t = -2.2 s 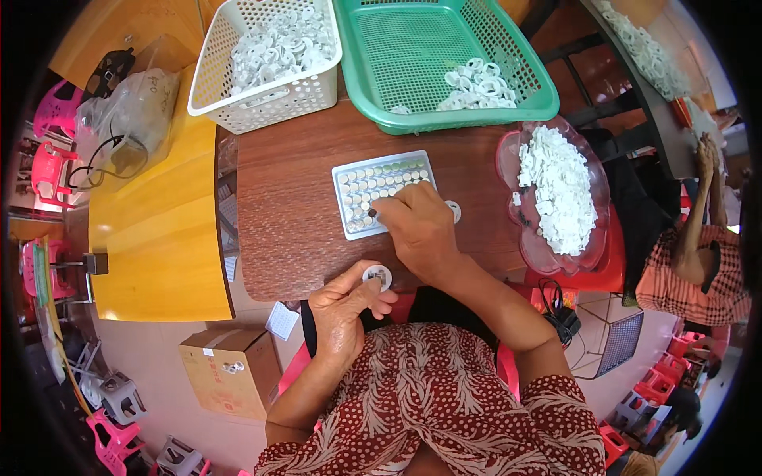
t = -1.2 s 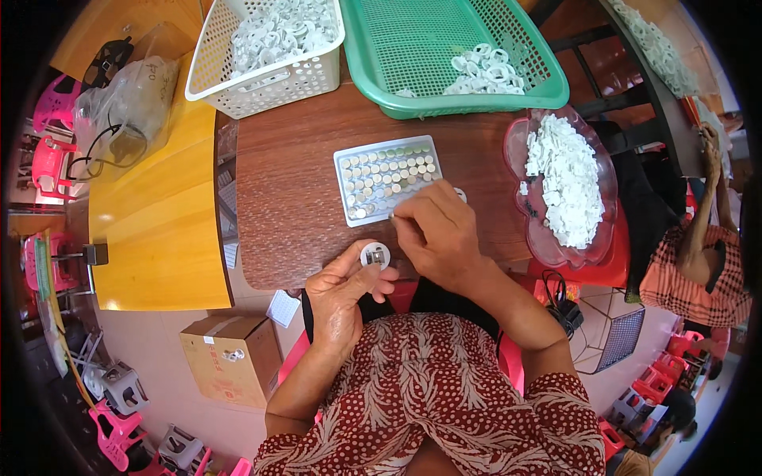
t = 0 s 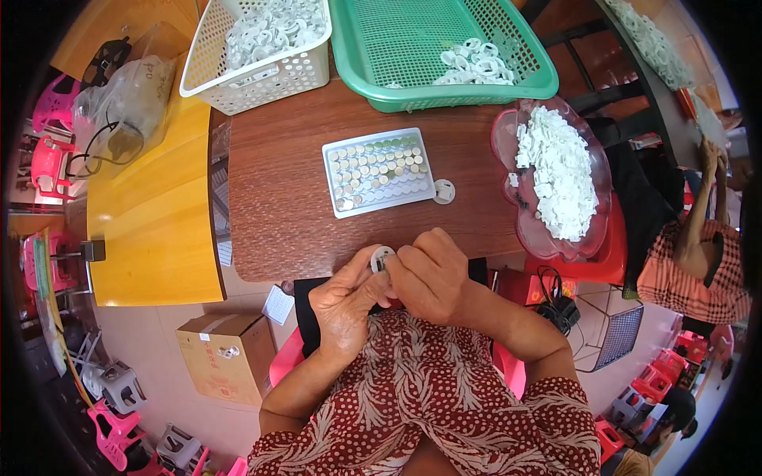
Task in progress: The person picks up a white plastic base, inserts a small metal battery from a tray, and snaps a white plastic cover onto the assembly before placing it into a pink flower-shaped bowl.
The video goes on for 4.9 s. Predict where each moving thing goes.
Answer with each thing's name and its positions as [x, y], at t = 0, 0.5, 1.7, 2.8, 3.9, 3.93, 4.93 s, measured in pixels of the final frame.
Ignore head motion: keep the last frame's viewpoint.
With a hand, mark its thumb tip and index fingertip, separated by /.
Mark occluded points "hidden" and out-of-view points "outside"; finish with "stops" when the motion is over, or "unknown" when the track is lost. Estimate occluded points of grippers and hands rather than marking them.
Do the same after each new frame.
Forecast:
left hand: [385, 275]/[381, 246] [386, 273]/[381, 248] [388, 272]/[386, 247] [368, 270]/[372, 244] [372, 253]/[379, 241] stops
right hand: [395, 283]/[398, 263] [397, 267]/[399, 262] [390, 254]/[396, 245] [385, 262]/[391, 255] [393, 260]/[392, 253] [393, 261]/[391, 253] [451, 252]/[453, 242]

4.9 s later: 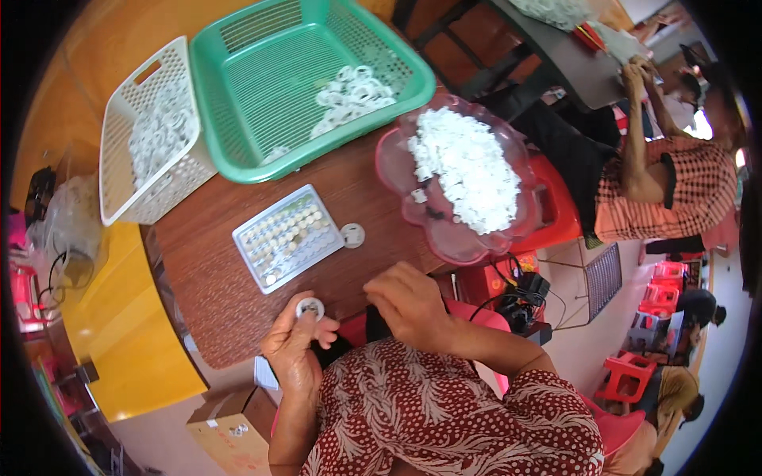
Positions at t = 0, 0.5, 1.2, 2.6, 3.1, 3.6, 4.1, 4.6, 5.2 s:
round white plastic base: [310, 309] [312, 305] [313, 304] [305, 300] [315, 302] [320, 303] [323, 305] [325, 306] [330, 310]
small white plastic cover: [419, 195] [419, 193] hidden [333, 307] [332, 310] [322, 306] [325, 307] stops
left hand: [309, 310]/[309, 294] [307, 303]/[311, 289] [308, 302]/[312, 288] [333, 314]/[301, 278] [340, 318]/[309, 282] [342, 318]/[319, 283] [338, 316]/[325, 285] [338, 315]/[327, 288] [332, 318]/[333, 291]
right hand: [379, 288]/[376, 280] [427, 196]/[421, 188] [429, 196]/[424, 190] [344, 305]/[336, 293] [346, 305]/[339, 301] [337, 298]/[336, 294] [336, 301]/[330, 295] [339, 306]/[332, 300] [350, 320]/[331, 305]

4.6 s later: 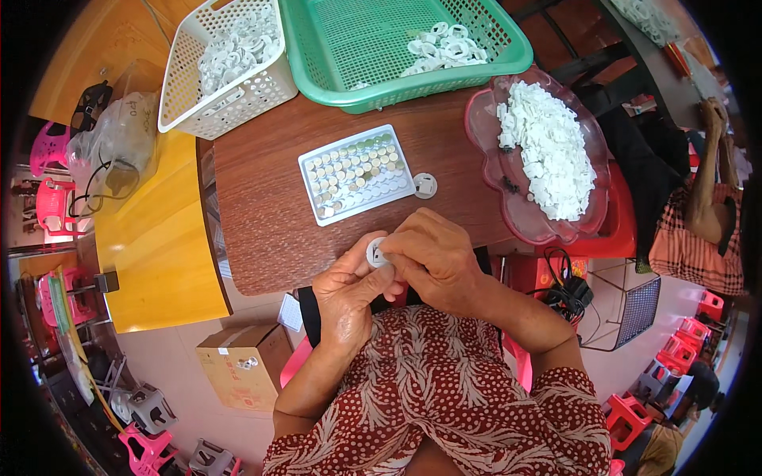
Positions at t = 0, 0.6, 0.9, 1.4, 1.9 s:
round white plastic base: [379, 252] [383, 257] [382, 258] [382, 260] [379, 269]
left hand: [390, 264]/[385, 234] [383, 266]/[391, 238] [379, 262]/[389, 242] [378, 264]/[384, 245] [372, 269]/[379, 254]
right hand: [395, 255]/[390, 245] [401, 272]/[388, 251] [403, 275]/[389, 251] [391, 266]/[398, 247] [383, 275]/[392, 265]

